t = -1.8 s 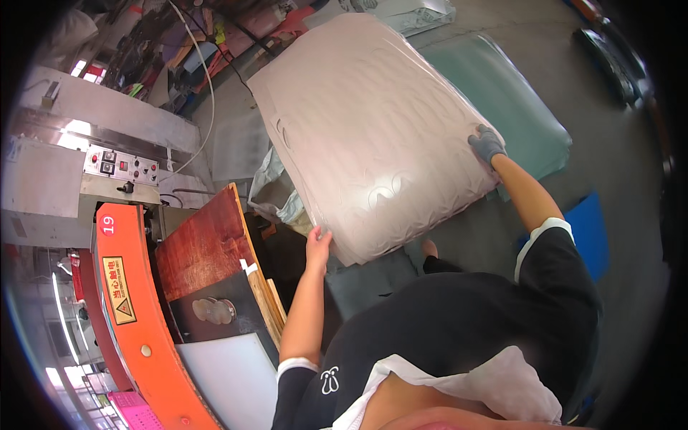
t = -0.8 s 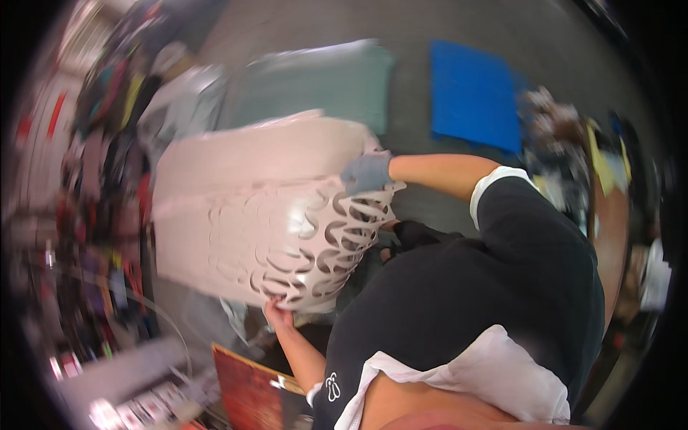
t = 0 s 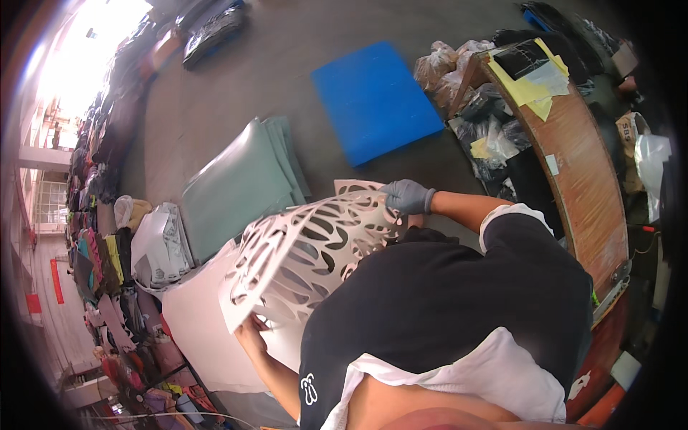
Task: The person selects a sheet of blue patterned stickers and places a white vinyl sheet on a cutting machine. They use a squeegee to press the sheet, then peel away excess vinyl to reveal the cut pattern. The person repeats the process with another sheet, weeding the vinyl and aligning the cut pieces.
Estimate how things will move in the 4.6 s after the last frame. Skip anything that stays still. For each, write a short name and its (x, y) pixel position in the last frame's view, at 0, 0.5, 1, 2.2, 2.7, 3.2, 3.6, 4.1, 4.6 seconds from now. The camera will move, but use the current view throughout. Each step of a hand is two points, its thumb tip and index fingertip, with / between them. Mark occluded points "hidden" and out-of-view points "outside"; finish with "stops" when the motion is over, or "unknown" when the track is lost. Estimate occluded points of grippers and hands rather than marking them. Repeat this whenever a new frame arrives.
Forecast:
pink sheet with cut-out pattern: (312, 249) (351, 169) (372, 115) (365, 63) (355, 65) (367, 90) (370, 101) (371, 89) (370, 101)
left hand: (243, 309)/(249, 308) (308, 218)/(299, 200) (275, 118)/(292, 131) (279, 93)/(288, 95) (303, 69)/(296, 77) (351, 139)/(342, 146) (353, 146)/(341, 153) (351, 160)/(350, 161) (354, 175)/(353, 179)
right hand: (382, 202)/(381, 201) (457, 163)/(458, 148) (444, 86)/(439, 81) (449, 19)/(454, 34) (400, 34)/(407, 32) (423, 106)/(433, 102) (428, 107)/(438, 105) (436, 104)/(439, 109) (448, 139)/(453, 142)

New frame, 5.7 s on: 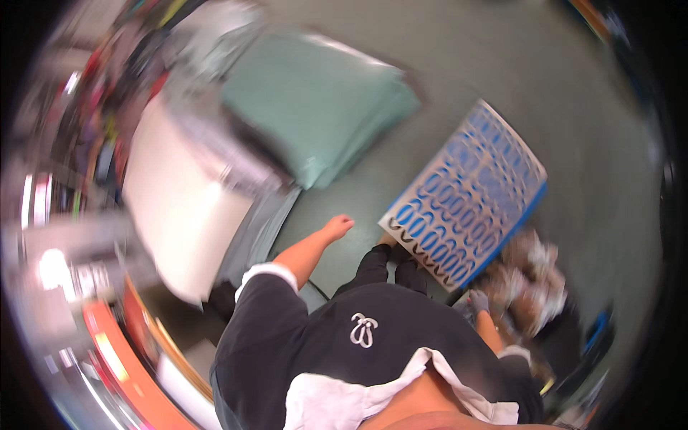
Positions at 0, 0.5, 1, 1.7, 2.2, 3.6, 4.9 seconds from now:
bunch of plain pink sheets: (177, 210) (177, 210) (177, 210) (143, 192) (176, 239) (163, 186) (164, 209)
left hand: (353, 223)/(350, 224) (305, 309)/(306, 309) (239, 234)/(234, 228) (133, 245)/(118, 248) (152, 278)/(153, 283) (194, 201)/(182, 196) (189, 206)/(175, 202)
right hand: (471, 291)/(468, 294) (457, 199)/(456, 203) (269, 198)/(278, 189) (106, 234)/(119, 237) (235, 211)/(247, 207) (198, 204)/(211, 209) (162, 230)/(172, 233)

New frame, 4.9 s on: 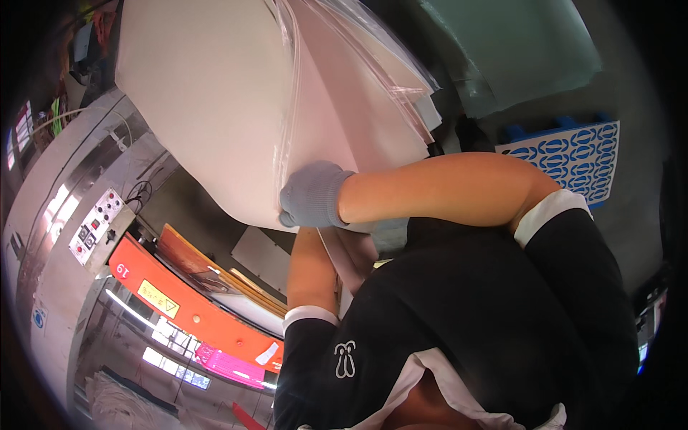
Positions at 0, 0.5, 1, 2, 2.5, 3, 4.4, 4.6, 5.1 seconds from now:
bunch of plain pink sheets: (220, 107) (228, 124) (248, 138) (268, 119) (267, 122) (267, 103) (255, 90) (244, 78) (229, 56)
left hand: (335, 151)/(292, 137) (340, 129)/(320, 118) (346, 125)/(333, 122) (395, 132)/(367, 106) (390, 214)/(370, 204) (368, 231)/(363, 223) (250, 201)/(238, 197) (231, 139)/(211, 129) (265, 134)/(233, 121)
right hand: (289, 217)/(303, 210) (346, 216)/(348, 198) (393, 179)/(402, 171) (456, 156)/(458, 152) (431, 161)/(438, 150) (424, 128)/(430, 124) (311, 86)/(334, 56) (306, 86)/(329, 58) (317, 43)/(342, 12)

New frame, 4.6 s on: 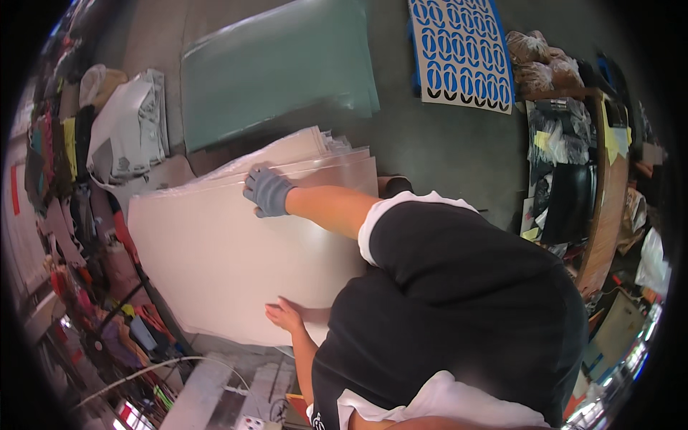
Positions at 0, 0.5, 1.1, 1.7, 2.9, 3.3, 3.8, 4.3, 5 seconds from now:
bunch of plain pink sheets: (247, 253) (231, 251) (233, 270) (338, 319) (453, 420) (457, 382) (458, 384) (458, 384) (465, 380)
left hand: (280, 298)/(265, 305) (289, 270)/(265, 282) (286, 267)/(267, 274) (302, 378)/(295, 374) (525, 403)/(526, 402) (531, 357)/(529, 354) (529, 373)/(529, 368) (520, 371)/(522, 378) (537, 352)/(539, 345)
right hand: (257, 210)/(251, 187) (244, 190)/(234, 165) (167, 257)/(168, 246) (183, 310)/(182, 281) outside (398, 395)/(386, 389) (408, 410)/(400, 407) (423, 402)/(413, 407) (416, 393)/(406, 386)

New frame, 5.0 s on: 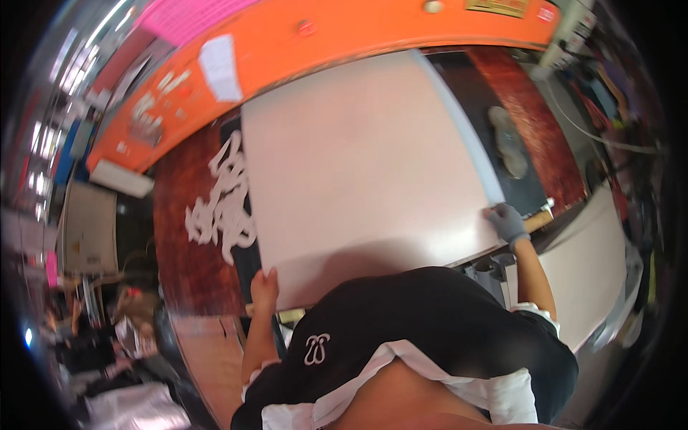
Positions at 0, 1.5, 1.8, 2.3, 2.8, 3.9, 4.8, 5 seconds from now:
bunch of plain pink sheets: (360, 177) (371, 173) (371, 177) (364, 168) (380, 161) stops
sole-shaped metal cutting die: (507, 142) (507, 142) (507, 142) (507, 142) (502, 134) (281, 206) (295, 208) (296, 208)
left hand: (274, 269)/(272, 274) (282, 243)/(275, 248) (277, 241)/(269, 242) (272, 238)/(257, 233) (372, 210)/(365, 185) (274, 245)/(268, 228) (265, 172)/(268, 164) (269, 173)/(272, 162)
right hand: (485, 212)/(491, 217) (487, 160)/(494, 158) (484, 157)/(491, 157) (480, 157)/(481, 160) (494, 157)/(513, 141) (286, 226)/(299, 197) (307, 258)/(301, 223) (310, 257)/(303, 221)

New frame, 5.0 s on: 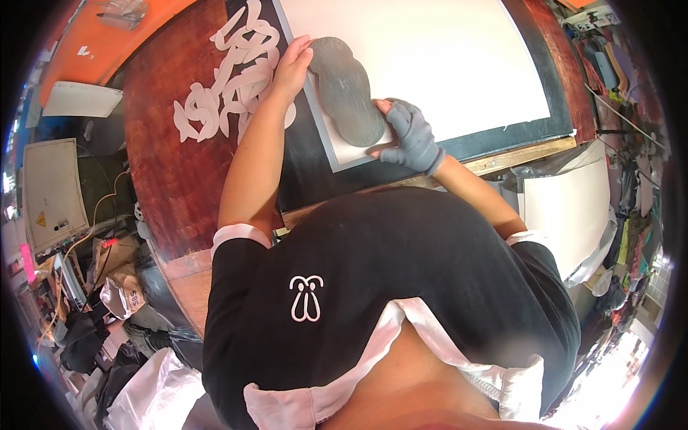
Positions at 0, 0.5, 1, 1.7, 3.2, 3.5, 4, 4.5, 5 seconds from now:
sole-shaped metal cutting die: (346, 91) (346, 96) (340, 91) (340, 91) (340, 91) (340, 91) (396, 166) (422, 187) (415, 187)
red wooden sliding press table with cutting board: (387, 91) (387, 91) (387, 91) (405, 92) (419, 131) (426, 190) (433, 249) (440, 278) (440, 278)
left hand: (310, 48)/(310, 36) (303, 46)/(310, 38) (288, 63)/(286, 51) (345, 183)/(336, 192) (346, 188)/(332, 196) (364, 255)/(353, 257) (375, 297)/(373, 281) (377, 308)/(378, 297) (378, 314)/(380, 307)
right hand: (374, 150)/(377, 103) (373, 155)/(373, 112) (410, 153)/(420, 127) (466, 162)/(467, 159) (491, 174)/(494, 176) (425, 251)/(445, 236) (419, 288)/(431, 250) (424, 289)/(447, 272) (420, 286)/(442, 273)

